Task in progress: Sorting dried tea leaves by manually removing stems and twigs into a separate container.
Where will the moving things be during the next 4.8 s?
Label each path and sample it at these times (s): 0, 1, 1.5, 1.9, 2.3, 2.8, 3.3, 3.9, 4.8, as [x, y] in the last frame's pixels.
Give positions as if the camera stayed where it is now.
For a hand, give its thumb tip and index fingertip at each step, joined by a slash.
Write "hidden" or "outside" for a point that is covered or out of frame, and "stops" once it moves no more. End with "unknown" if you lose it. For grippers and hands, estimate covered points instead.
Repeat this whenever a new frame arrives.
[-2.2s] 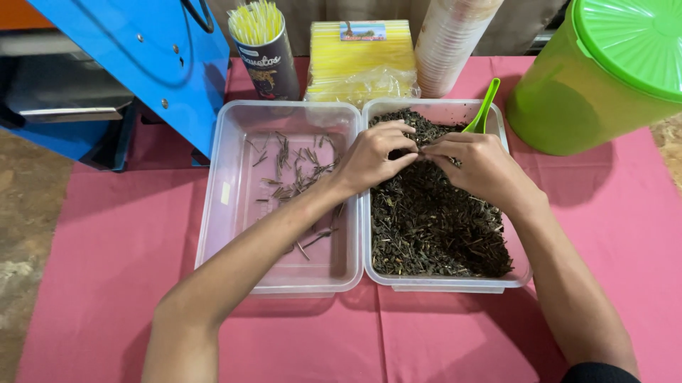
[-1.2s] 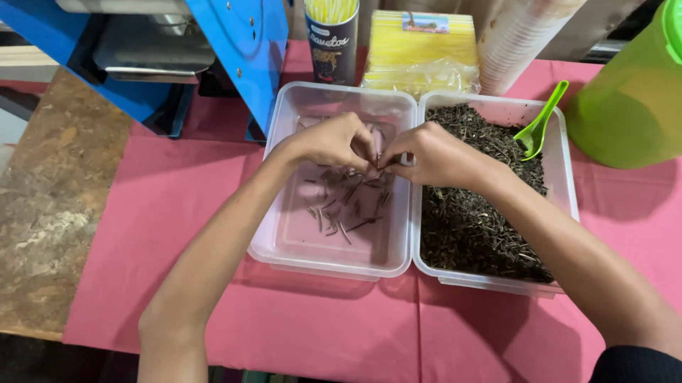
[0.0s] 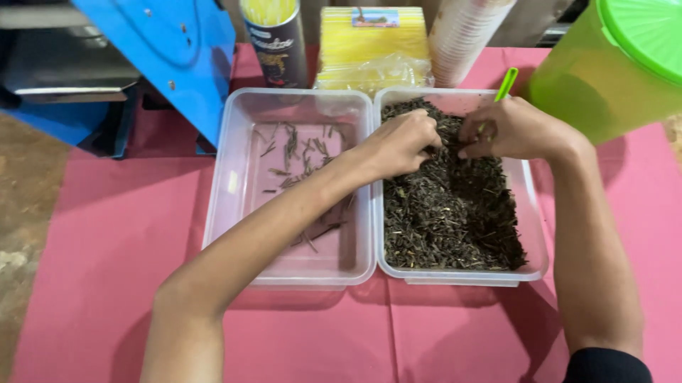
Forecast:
green plastic scoop: [505, 87] [505, 87] [505, 87] [505, 87] [505, 87] [505, 87] [505, 87] [505, 87] [492, 113]
left hand: [420, 154]/[438, 153] [439, 116]/[446, 111] [440, 119]/[447, 115] [444, 120]/[450, 112] [444, 132]/[449, 125] [442, 130]/[449, 120] [438, 131]/[451, 120] [447, 139]/[454, 119] [441, 129]/[444, 124]
right hand: [465, 158]/[461, 143] [450, 136]/[449, 122] [464, 139]/[461, 129] [457, 136]/[454, 134] [457, 127]/[458, 124] [455, 132]/[453, 125] [453, 136]/[450, 130] [453, 141]/[450, 133] [494, 119]/[500, 84]

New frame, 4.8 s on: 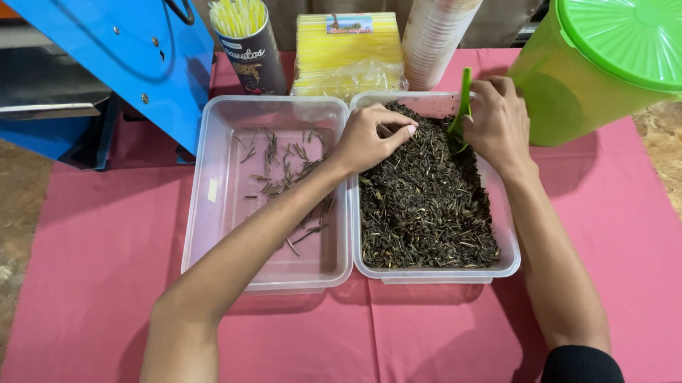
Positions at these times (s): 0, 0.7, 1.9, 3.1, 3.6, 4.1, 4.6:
green plastic scoop: [462, 113] [480, 152] [468, 166] [466, 190] [456, 152] [451, 128] [453, 126]
right hand: [468, 118]/[472, 83] [467, 156]/[489, 158] [451, 138]/[474, 159] [453, 155]/[460, 157] [459, 124]/[457, 138] [462, 102]/[462, 105] [461, 113]/[463, 114]

